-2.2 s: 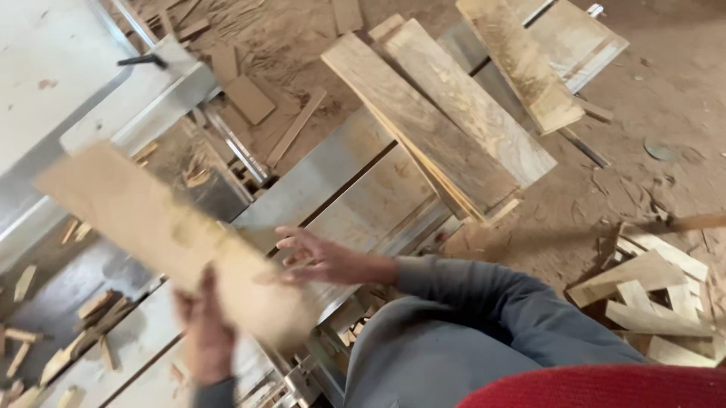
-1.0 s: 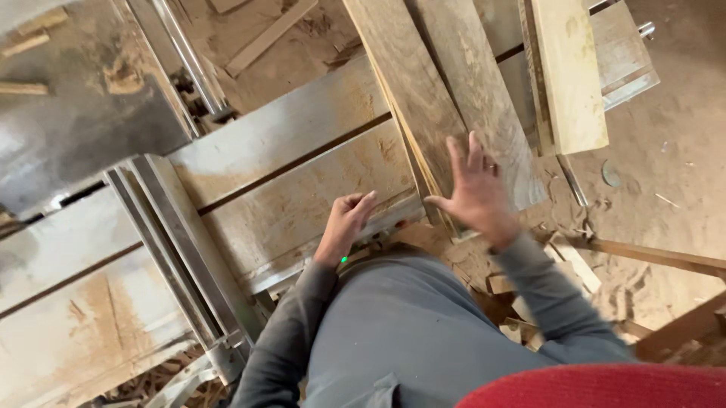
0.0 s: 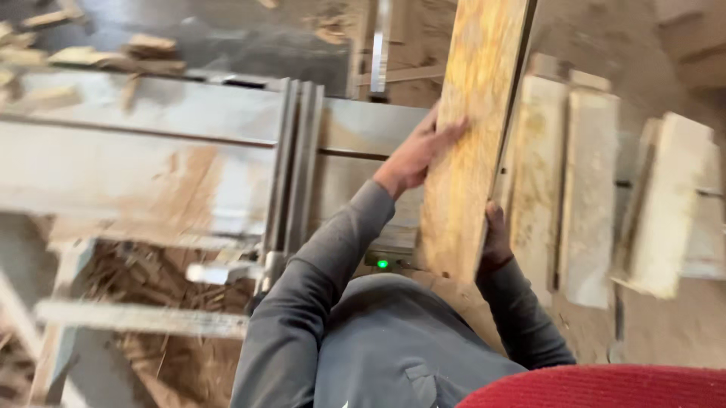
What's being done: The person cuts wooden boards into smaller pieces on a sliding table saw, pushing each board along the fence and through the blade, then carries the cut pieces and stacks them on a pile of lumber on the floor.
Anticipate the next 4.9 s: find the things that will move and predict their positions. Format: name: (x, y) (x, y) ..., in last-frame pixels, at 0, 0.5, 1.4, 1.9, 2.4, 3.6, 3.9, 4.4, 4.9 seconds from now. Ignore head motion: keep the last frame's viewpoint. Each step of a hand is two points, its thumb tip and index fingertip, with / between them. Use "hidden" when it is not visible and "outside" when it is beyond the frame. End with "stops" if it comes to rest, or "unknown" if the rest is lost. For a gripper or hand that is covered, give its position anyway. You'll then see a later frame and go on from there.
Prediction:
brown and yellow wooden boards: (474, 125) (140, 133) (290, 147) (260, 160) (274, 133) (272, 116) (278, 117) (289, 143) (264, 148)
sliding saw table with metal fence: (295, 159) (295, 159) (295, 159) (295, 159) (295, 159) (295, 159) (295, 159) (299, 147) (279, 147)
metal flip stop: (227, 272) (214, 262) (169, 289) (87, 225) stops
left hand: (462, 122)/(461, 95) (132, 113)/(79, 58) (257, 180)/(247, 160) (228, 300)/(211, 270) (248, 277)/(233, 264) (253, 259)/(231, 248) (234, 259)/(230, 244) (270, 164)/(259, 165) (251, 170)/(236, 171)
right hand: (500, 198)/(451, 182) (252, 277)/(233, 238) (271, 277)/(250, 254) (218, 215)/(222, 213) (241, 205)/(237, 197) (257, 192)/(239, 184) (262, 193)/(243, 183) (276, 229)/(265, 217) (248, 227)/(240, 220)

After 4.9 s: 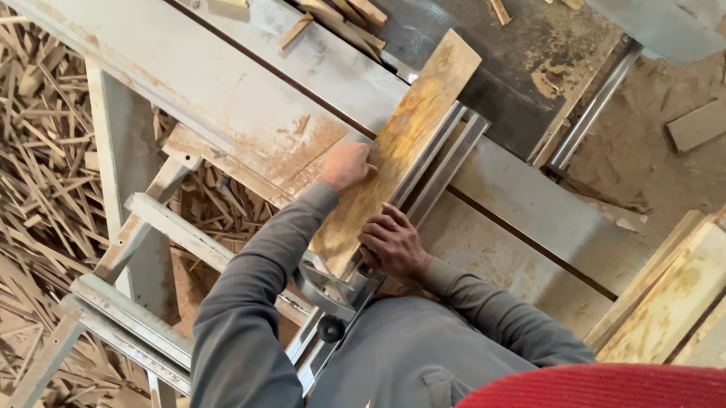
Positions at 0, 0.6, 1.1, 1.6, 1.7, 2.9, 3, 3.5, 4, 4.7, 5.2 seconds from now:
brown and yellow wooden boards: (397, 153) (344, 118) (330, 139) (349, 150) (350, 153) (358, 163) (355, 163) (341, 143) (332, 163) (341, 130) (334, 128)
short wooden offcut blocks: hidden hidden (396, 26) (396, 26) (396, 26) (471, 22) (465, 18) (486, 43) (420, 297) hidden hidden
sliding saw table with metal fence: (429, 181) (376, 141) (374, 143) (385, 148) (388, 151) (393, 156) (393, 156) (382, 145) (383, 156) (379, 145) (378, 146)
left hand: (376, 171)/(362, 164) (325, 134)/(314, 126) (325, 134)/(316, 125) (346, 136)/(333, 125) (347, 138)/(334, 128) (350, 152)/(339, 146) (347, 151)/(337, 141) (325, 171)/(319, 139) (327, 161)/(322, 132) (340, 139)/(323, 127) (337, 129)/(327, 128)
right hand: (363, 246)/(359, 237) (311, 202)/(308, 194) (313, 203)/(313, 199) (418, 184)/(401, 178) (454, 136)/(440, 133) (445, 30)/outside (440, 44)/outside (489, 41)/(483, 22) (423, 322)/(415, 302) (346, 323)/(345, 297) (428, 279)/(421, 253)

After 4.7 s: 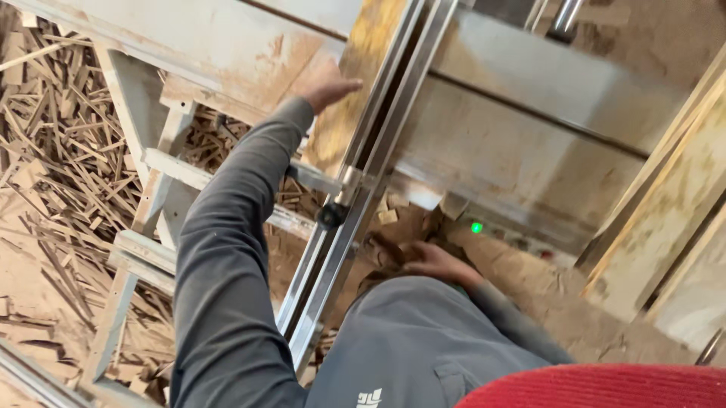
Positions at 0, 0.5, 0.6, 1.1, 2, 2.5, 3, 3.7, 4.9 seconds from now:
brown and yellow wooden boards: (361, 74) (353, 76) (352, 66) outside (382, 36) (394, 60) (389, 73) (386, 79) (319, 63)
sliding saw table with metal fence: (403, 70) (401, 71) (401, 71) (401, 71) (401, 71) (401, 71) (401, 71) (408, 75) (349, 48)
left hand: (362, 82)/(343, 76) (357, 75)/(347, 78) (356, 71)/(352, 73) outside (349, 99)/(347, 71) (356, 142)/(349, 110) (355, 154)/(344, 130) (363, 110)/(351, 109) (312, 99)/(297, 91)
right hand: (401, 267)/(395, 244) (479, 200)/(466, 177) (476, 178)/(462, 159) (516, 2)/(450, 32) outside outside outside outside (312, 112)/(305, 105)

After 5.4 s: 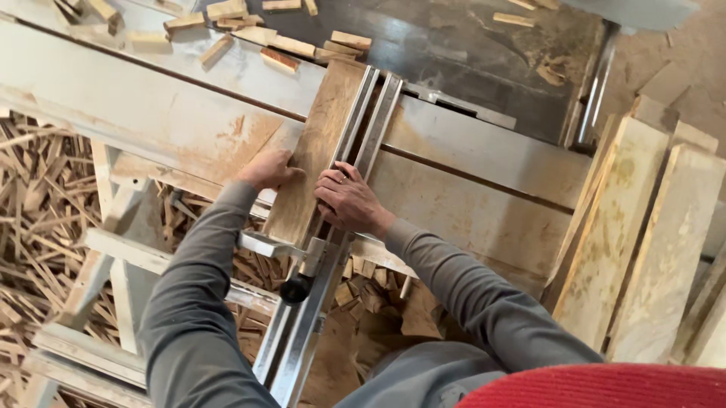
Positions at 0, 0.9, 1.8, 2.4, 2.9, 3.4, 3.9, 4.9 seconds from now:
brown and yellow wooden boards: (318, 147) (325, 153) (317, 63) outside outside stops
mottled wooden boards: (667, 255) (667, 255) (667, 255) (667, 255) (667, 255) (667, 255) (665, 249) (687, 242)
left hand: (305, 174)/(289, 169) (324, 176)/(310, 157) (297, 131)/(326, 86) (533, 312)/(543, 302) (433, 273)/(437, 265) (450, 291)/(449, 280) (506, 307)/(499, 290) (449, 273)/(451, 269)
right hand: (321, 208)/(318, 195) (330, 210)/(329, 197) (435, 250)/(441, 229) (684, 374)/(708, 377) (704, 358)/outside (708, 394)/(724, 404) (567, 316)/(643, 305) (627, 293)/(675, 271)

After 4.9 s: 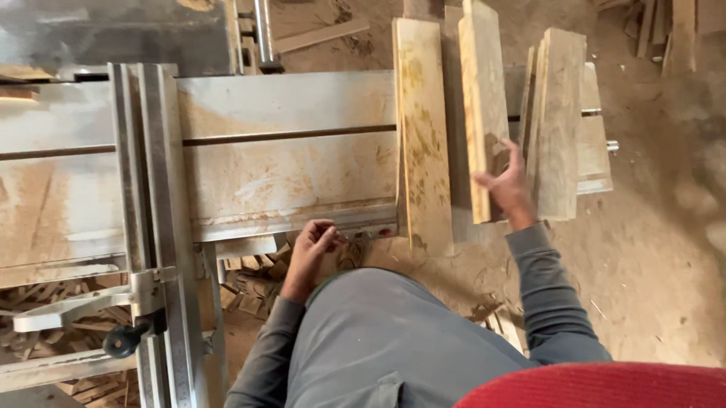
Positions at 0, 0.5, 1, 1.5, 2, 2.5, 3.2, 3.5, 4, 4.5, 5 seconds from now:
mottled wooden boards: (485, 111) (359, 118) outside (116, 186) (145, 156) (77, 192) (101, 171) (96, 169) (92, 171) (102, 169) (103, 171)
metal flip stop: (77, 309) (77, 309) (48, 300) (134, 288) (88, 302) (106, 292) (106, 292) (28, 318) outside stops
left hand: (332, 229)/(335, 224) (332, 148)/(312, 96) outside (124, 200)/(99, 172) (157, 178)/(125, 151) (167, 284)/(124, 256) (168, 272)/(141, 255) (165, 278)/(128, 259) (129, 292)/(115, 264) (122, 192)/(121, 188) (137, 179)/(130, 180)
right hand: (473, 173)/(501, 137) (419, 188)/(377, 171) (118, 296)/(95, 258) (219, 287)/(203, 268) (163, 295)/(139, 277) (107, 227)/(96, 218) (139, 205)/(128, 196) (141, 209)/(130, 198) (138, 220)/(124, 204) (137, 224)/(109, 202) (131, 230)/(135, 222)

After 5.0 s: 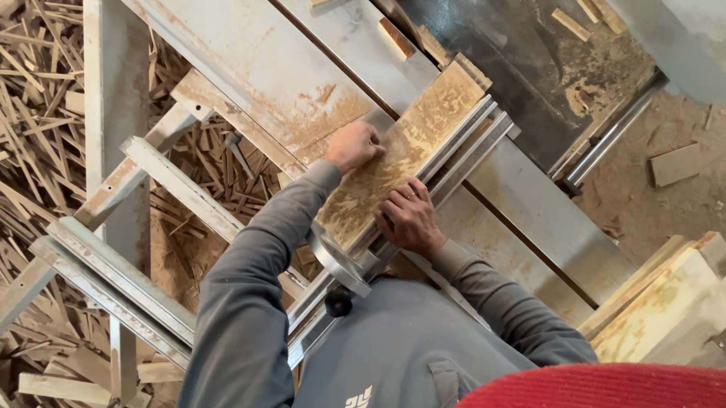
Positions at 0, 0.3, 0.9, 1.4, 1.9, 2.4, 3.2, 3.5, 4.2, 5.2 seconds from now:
mottled wooden boards: (403, 159) (387, 141) (354, 119) (335, 107) (329, 104) (327, 96) (355, 100) (350, 95) (322, 13) (322, 76)
sliding saw table with metal fence: (442, 170) (427, 153) (403, 132) (388, 118) (382, 117) (380, 107) (403, 114) (393, 111) stops
left hand: (383, 153)/(375, 146) (370, 136)/(362, 129) (340, 115)/(333, 108) (324, 100)/(319, 93) (317, 98)/(311, 88) (319, 87)/(312, 79) (357, 101)/(339, 79) (357, 79)/(351, 79) (248, 30)/(278, 31) (273, 119)/(274, 96)
right hand: (376, 212)/(383, 210) (361, 192)/(366, 190) (326, 168)/(334, 168) (310, 154)/(317, 152) (310, 150)/(311, 148) (312, 148)/(312, 140) (336, 159)/(343, 153) (355, 121)/(362, 106) (355, 14)/outside (368, 9)/(373, 5)

